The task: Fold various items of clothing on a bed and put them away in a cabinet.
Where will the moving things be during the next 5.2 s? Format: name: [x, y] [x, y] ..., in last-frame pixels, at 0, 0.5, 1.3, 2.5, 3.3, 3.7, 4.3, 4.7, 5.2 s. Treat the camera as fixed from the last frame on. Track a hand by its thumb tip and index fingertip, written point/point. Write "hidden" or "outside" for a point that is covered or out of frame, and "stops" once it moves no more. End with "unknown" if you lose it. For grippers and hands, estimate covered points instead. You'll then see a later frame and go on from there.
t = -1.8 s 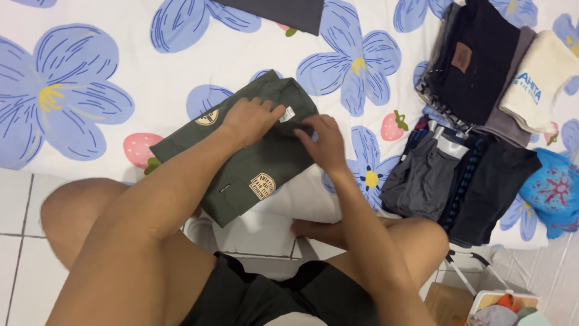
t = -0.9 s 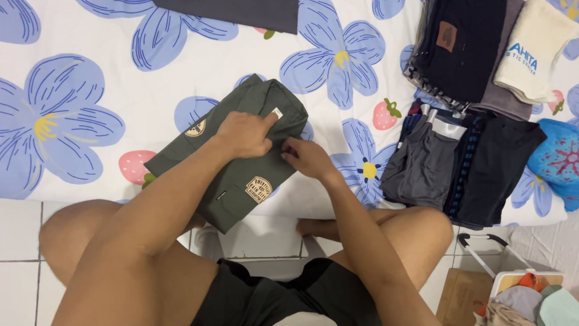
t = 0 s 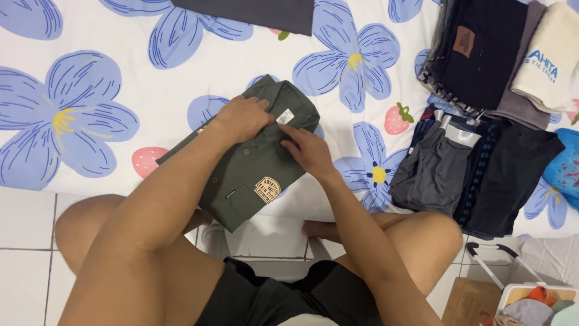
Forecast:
olive green button-up shirt: [246, 156] [245, 157] [243, 156] [239, 156] [273, 115] [273, 117] [367, 67] [386, 23] [378, 30]
left hand: [256, 126]/[267, 125] [274, 124]/[280, 117] [239, 107]/[232, 104] [187, 167]/[187, 154] [228, 143]/[228, 132] [236, 94]/[227, 102] [339, 35]/[342, 26] [340, 66]/[314, 49] [323, 80]/[314, 68]
right hand: [282, 146]/[281, 130] [279, 139]/[284, 133] [274, 105]/[275, 97] [303, 141]/[314, 144] [340, 86]/[352, 78] [309, 119]/[316, 118] [393, 77]/[411, 58] [393, 84]/[415, 79] [387, 98]/[395, 98]

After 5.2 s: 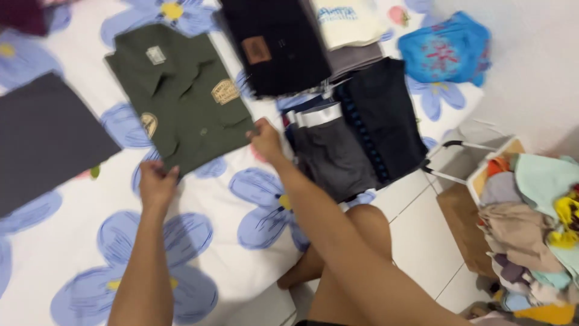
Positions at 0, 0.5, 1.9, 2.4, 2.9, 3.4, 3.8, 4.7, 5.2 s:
black folded T-shirt: [385, 118] [385, 118] [383, 107] [382, 136] [394, 138] [236, 183] [126, 201] [36, 151] [45, 147]
left hand: [177, 169]/[160, 167] [196, 183]/[178, 183] [418, 158]/[414, 135] [427, 190]/[433, 174] [361, 239]/[385, 224] [131, 317]/[179, 264] [10, 277]/[20, 251] outside outside
right hand: [248, 134]/[255, 128] [306, 170]/[303, 161] [435, 162]/[429, 155] [399, 162]/[393, 151] [366, 152]/[350, 140] [249, 187]/[208, 186] [169, 149]/[117, 153] [93, 141]/[93, 125] [102, 178]/[78, 154]

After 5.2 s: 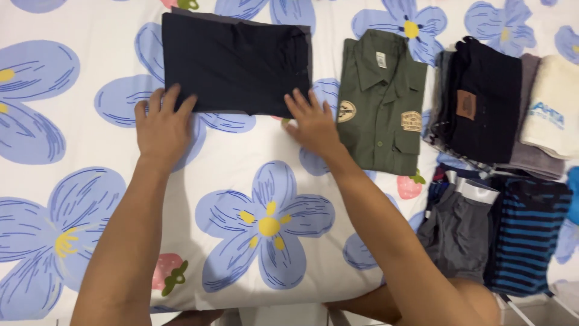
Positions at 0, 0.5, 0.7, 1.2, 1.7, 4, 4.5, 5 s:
blue and black striped shirt: [529, 237] [529, 237] [529, 237] [529, 237] [529, 237] [517, 227] [526, 227] [533, 230]
left hand: [183, 116]/[184, 95] [203, 148]/[193, 116] [199, 108]/[180, 78] [182, 105]/[174, 83] [189, 104]/[170, 82] unknown
right hand: [287, 123]/[291, 96] [360, 179]/[360, 168] [338, 162]/[337, 151] [261, 73]/[266, 49] [255, 64]/[266, 33] [507, 278]/[498, 276] [525, 278]/[523, 281] [540, 281]/[529, 270]

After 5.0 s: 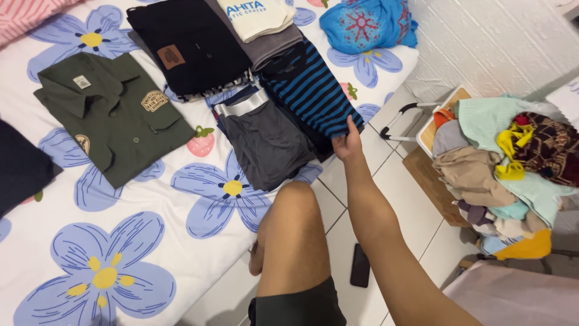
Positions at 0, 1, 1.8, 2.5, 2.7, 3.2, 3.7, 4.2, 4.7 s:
blue and black striped shirt: [312, 91] [204, 176] [173, 230] [159, 232] stops
black folded T-shirt with neck label: hidden [310, 107] [310, 107] [309, 103] [309, 104] [314, 92] [320, 129] [108, 215] outside
right hand: [350, 116]/[342, 115] [244, 185]/[242, 162] [237, 194]/[240, 184] [348, 133]/[347, 136] [344, 132]/[340, 137] [348, 124]/[350, 118] [341, 159]/[338, 149] [226, 189]/[213, 167] [90, 270]/[89, 263]

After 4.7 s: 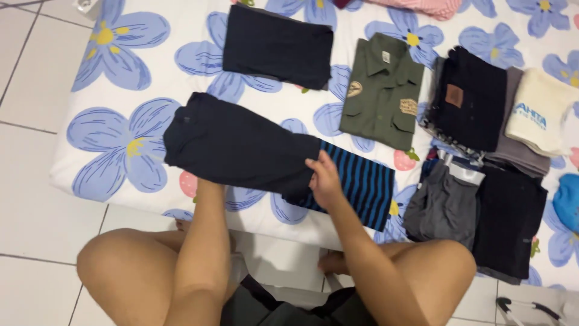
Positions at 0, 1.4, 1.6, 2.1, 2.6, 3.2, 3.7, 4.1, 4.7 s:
black folded T-shirt with neck label: [242, 147] [226, 182] [226, 183] [214, 134] [271, 144] [266, 141] [275, 146] [277, 146] [276, 128]
left hand: [217, 139]/[214, 120] [178, 176]/[173, 162] [175, 182]/[172, 173] [160, 89]/[158, 82] [310, 104]/[311, 84] [318, 134]/[316, 120] [330, 150]/[325, 131] [228, 142]/[219, 149] [227, 83]/[226, 81]
right hand: [308, 160]/[308, 155] [208, 144]/[223, 129] [194, 151]/[207, 136] [216, 94]/[220, 85] [322, 136]/[317, 128] [342, 140]/[326, 136] [332, 127]/[315, 122] [347, 115]/[319, 106] [329, 111]/[324, 116]

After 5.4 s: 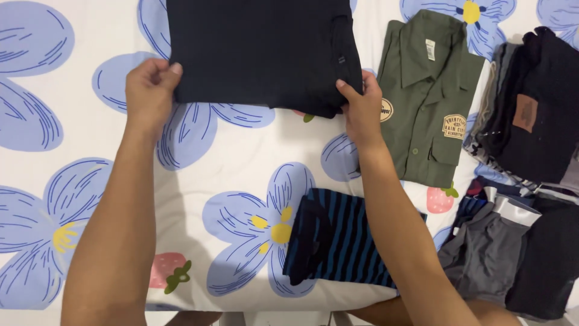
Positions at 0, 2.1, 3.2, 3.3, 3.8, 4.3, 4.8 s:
right hand: [339, 84]/[348, 74] outside/[546, 324] [407, 283]/[413, 258] [374, 286]/[380, 257] [356, 284]/[353, 253] [353, 281]/[350, 247] outside/[359, 291]

